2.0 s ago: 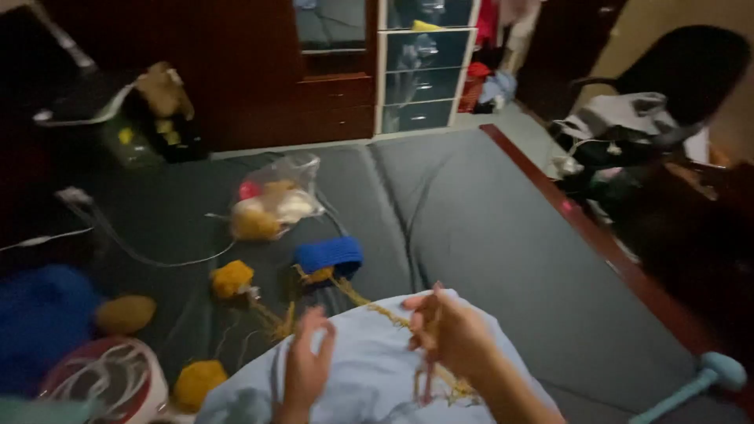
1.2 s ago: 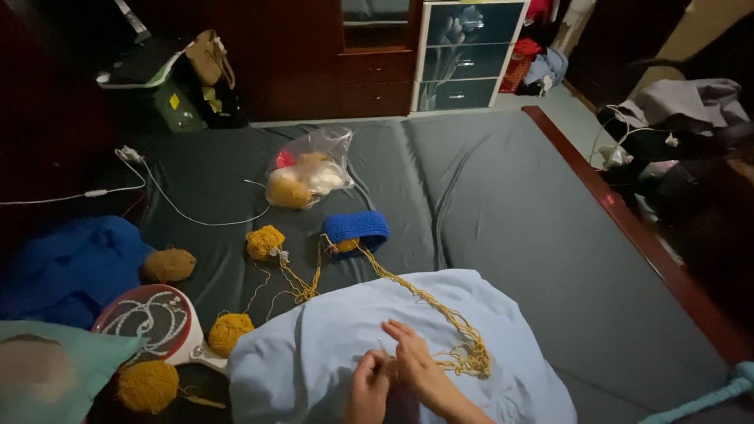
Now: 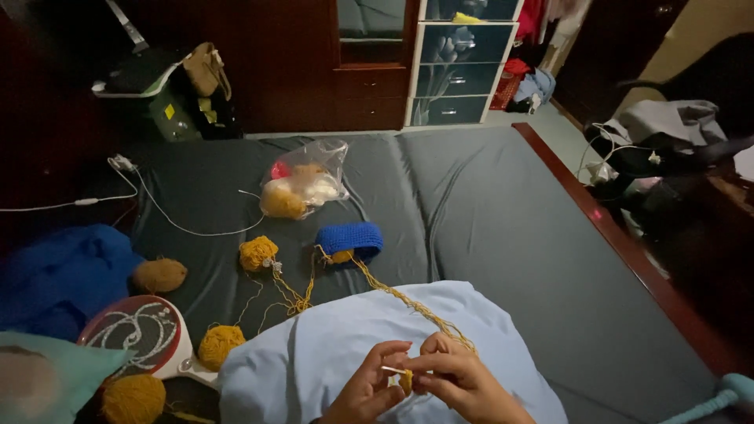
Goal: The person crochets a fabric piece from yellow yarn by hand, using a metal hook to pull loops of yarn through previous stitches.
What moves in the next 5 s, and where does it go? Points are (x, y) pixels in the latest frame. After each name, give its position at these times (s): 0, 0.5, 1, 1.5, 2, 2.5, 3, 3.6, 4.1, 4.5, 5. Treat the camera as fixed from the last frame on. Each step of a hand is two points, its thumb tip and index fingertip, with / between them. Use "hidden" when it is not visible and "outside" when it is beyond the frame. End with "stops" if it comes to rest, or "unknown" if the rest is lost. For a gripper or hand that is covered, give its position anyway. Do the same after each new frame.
metal crochet hook with pink handle: (398, 371) (409, 368) (398, 370) (392, 373) (394, 365) (400, 374) (400, 373) (403, 380) (397, 364) (407, 355) (412, 352)
yellow yarn crochet piece: (405, 380) (408, 382) (387, 372) (386, 366) (388, 360) (389, 368) (388, 371) (382, 373) (390, 375) (399, 377) (403, 377)
left hand: (402, 389)/(407, 345) (394, 384)/(386, 350) (380, 373)/(386, 362) (387, 381)/(391, 353) (390, 378)/(380, 345) (385, 382)/(381, 345) (385, 386)/(382, 351) (383, 385)/(386, 381) (396, 390)/(393, 396) (399, 397)/(393, 405) (404, 400)/(394, 408)
right hand: (416, 382)/(399, 367) (427, 374)/(406, 356) (420, 384)/(401, 369) (405, 395)/(391, 368) (406, 373)/(398, 358) (408, 390)/(406, 378) (410, 393)/(407, 374) (415, 392)/(407, 382) (407, 375)/(395, 373) (416, 363)/(411, 369) (418, 358)/(415, 365)

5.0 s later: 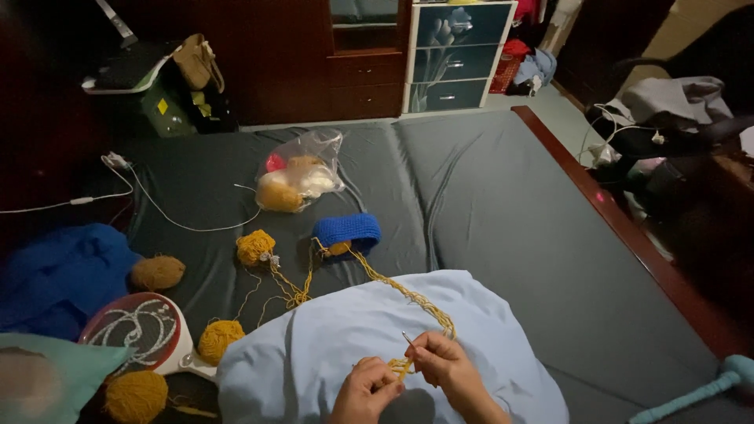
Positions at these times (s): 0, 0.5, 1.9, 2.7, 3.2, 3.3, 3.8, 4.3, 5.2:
metal crochet hook with pink handle: (409, 342) (400, 341) (391, 354) (391, 358) (392, 364) (393, 365) (398, 362) (400, 364) (397, 359)
yellow yarn crochet piece: (399, 367) (390, 360) (380, 358) (381, 362) (380, 365) (382, 367) (385, 369) (385, 370) (387, 362)
left hand: (401, 390)/(391, 398) (387, 382)/(390, 363) (389, 373)/(368, 327) (389, 377)/(368, 327) (384, 383)/(364, 325) (391, 380)/(365, 326) (376, 367)/(372, 337) (364, 368)/(349, 365) (384, 378)/(382, 360)
right hand: (415, 348)/(412, 355) (405, 360)/(396, 348) (401, 364)/(391, 353) (401, 367)/(392, 358) (400, 372)/(390, 364) (402, 372)/(391, 365) (398, 376)/(405, 382) (402, 374)/(409, 380) (398, 375)/(392, 366)

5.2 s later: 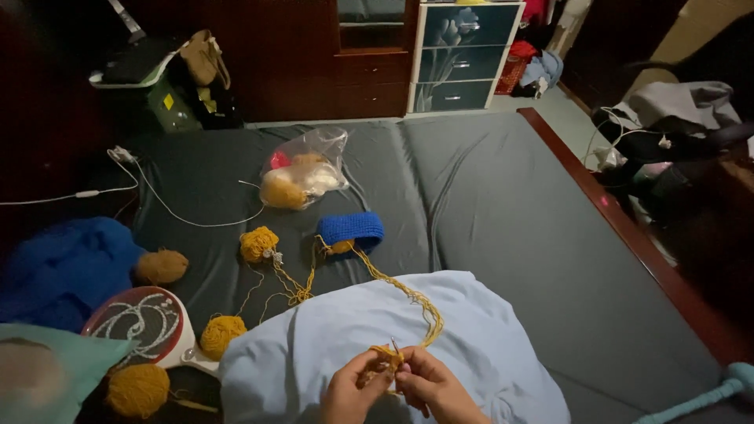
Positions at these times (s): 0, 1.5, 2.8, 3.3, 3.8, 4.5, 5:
metal crochet hook with pink handle: (399, 358) (397, 376) stops
yellow yarn crochet piece: (390, 362) (383, 373) stops
left hand: (387, 377)/(384, 359) (377, 383)/(384, 361) stops
right hand: (400, 375)/(394, 365) (415, 390)/(394, 370) (412, 395)/(393, 378) (417, 387)/(394, 374) (414, 386)/(392, 374) (411, 381)/(393, 373) (410, 381)/(392, 373)

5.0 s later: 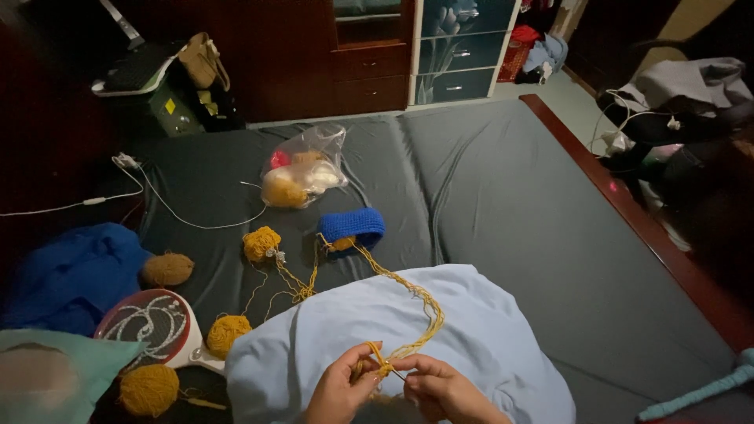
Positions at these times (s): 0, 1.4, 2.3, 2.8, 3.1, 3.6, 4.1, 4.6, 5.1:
yellow yarn crochet piece: (384, 369) (378, 367) (378, 365) (376, 370) (376, 373) (375, 378) stops
left hand: (376, 380)/(381, 350) (368, 370)/(383, 347) (375, 370)/(375, 342) (368, 372)/(378, 351) (370, 378)/(380, 356) (375, 384)/(383, 362) (369, 385)/(384, 367) (367, 386)/(382, 366) (361, 391)/(380, 364)
right hand: (411, 375)/(394, 367) (406, 365)/(391, 356) (405, 368)/(391, 359) (414, 386)/(387, 372) (419, 386)/(388, 381) (421, 390)/(389, 388) (420, 393)/(387, 394) (426, 391)/(387, 389) (423, 390)/(388, 387)

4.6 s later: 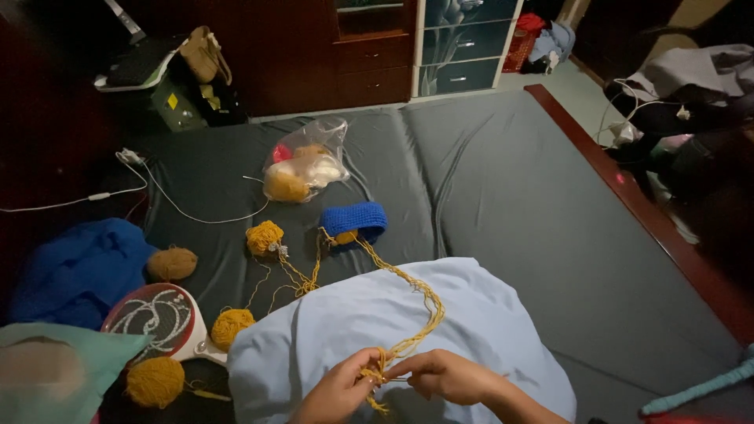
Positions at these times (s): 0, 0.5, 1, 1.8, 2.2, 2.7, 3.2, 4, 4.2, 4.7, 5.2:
metal crochet hook with pink handle: (398, 379) (398, 378) (397, 377) (400, 377) (403, 376) (405, 374) (406, 374) (411, 363) (407, 363) stops
yellow yarn crochet piece: (377, 376) (377, 375) (375, 374) (382, 372) (386, 372) (390, 369) (394, 368) (396, 360) (396, 358) (394, 361) (386, 360)
left hand: (370, 380)/(385, 361) (364, 385)/(383, 358) (368, 382)/(386, 357) (373, 381)/(399, 362) (378, 375)/(404, 356) (387, 366)/(408, 355) (392, 366)/(410, 353) (394, 347)/(401, 346) (394, 345)/(401, 345) (391, 348)/(401, 345) (388, 341)/(396, 339)
right hand: (429, 386)/(390, 384) (426, 384)/(391, 381) (426, 385)/(390, 382) (429, 383)/(395, 381) (426, 378)/(399, 376) (423, 372)/(405, 368) (425, 373)/(405, 369) (424, 363)/(405, 354) (420, 363)/(404, 355) (419, 368)/(406, 358) (412, 365)/(400, 357)

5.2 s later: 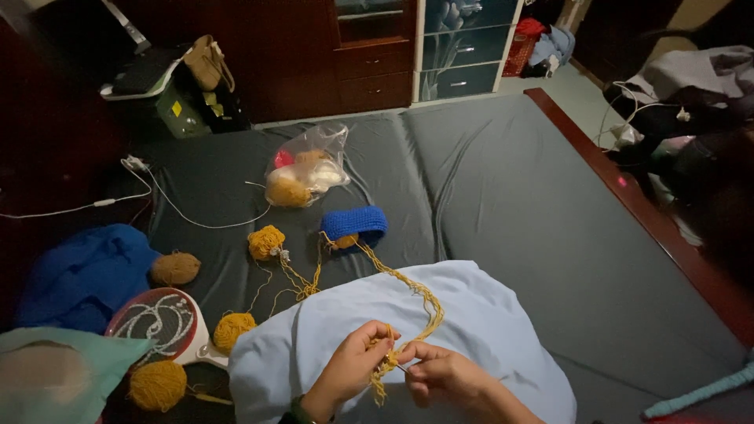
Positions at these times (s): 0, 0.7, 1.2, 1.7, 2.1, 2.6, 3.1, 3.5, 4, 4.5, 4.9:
metal crochet hook with pink handle: (403, 369) (412, 369) (415, 365) (413, 372) (410, 376) (407, 363) (397, 354) (392, 338) (399, 341) (397, 336) (400, 333)
yellow yarn crochet piece: (386, 363) (397, 361) (398, 356) (401, 360) (401, 362) (388, 351) (387, 346) (386, 332) (386, 334) (385, 327) (389, 323)
left hand: (388, 343)/(397, 341) (392, 362)/(400, 362) (390, 357)/(401, 349) (399, 369)/(407, 356) (395, 372)/(407, 356) (375, 363)/(388, 341) (390, 362)/(389, 336) (389, 355)/(384, 333) (390, 353)/(380, 326) (392, 347)/(384, 332) (395, 339)/(383, 315)
right hand: (412, 367)/(401, 360) (420, 370)/(407, 367) (425, 368)/(410, 360) (427, 371)/(416, 373) (422, 372)/(412, 377) (424, 373)/(404, 365) (420, 365)/(400, 350) (415, 359)/(401, 338) (409, 359)/(405, 340) (409, 351)/(403, 339) (412, 342)/(408, 333)

